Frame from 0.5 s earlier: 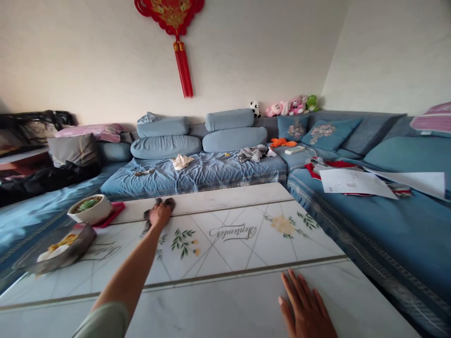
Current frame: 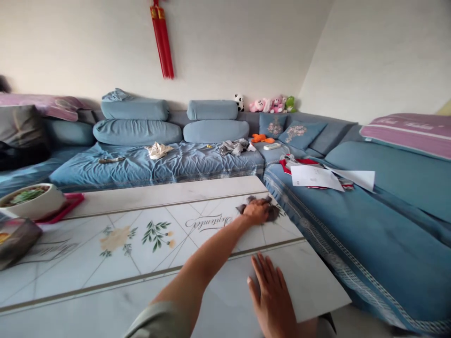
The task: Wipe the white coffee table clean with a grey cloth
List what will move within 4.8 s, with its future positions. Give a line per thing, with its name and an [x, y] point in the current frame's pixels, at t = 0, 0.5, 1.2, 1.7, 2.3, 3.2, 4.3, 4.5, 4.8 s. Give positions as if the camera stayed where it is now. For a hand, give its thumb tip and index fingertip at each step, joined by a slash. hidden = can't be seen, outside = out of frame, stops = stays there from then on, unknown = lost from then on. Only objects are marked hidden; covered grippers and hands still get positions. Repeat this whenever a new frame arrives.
grey cloth: [261, 208] [226, 187] [225, 192] [226, 189] [216, 192] [219, 189] [217, 191] [221, 183] [224, 203]
left hand: [263, 210]/[264, 203] [231, 189]/[232, 186] [229, 191]/[230, 187] [229, 189]/[228, 186] [218, 194]/[221, 191] [223, 189]/[228, 187] [222, 191]/[227, 190] [226, 185]/[231, 183] [225, 204]/[234, 200]

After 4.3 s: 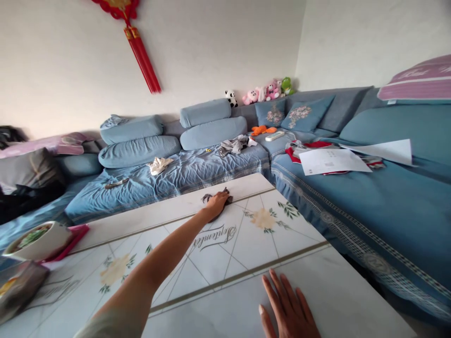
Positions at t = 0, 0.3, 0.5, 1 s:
grey cloth: [218, 199] [222, 190] [226, 212] hidden
left hand: [223, 198]/[229, 196] [227, 191]/[232, 187] [228, 213]/[237, 207] unknown

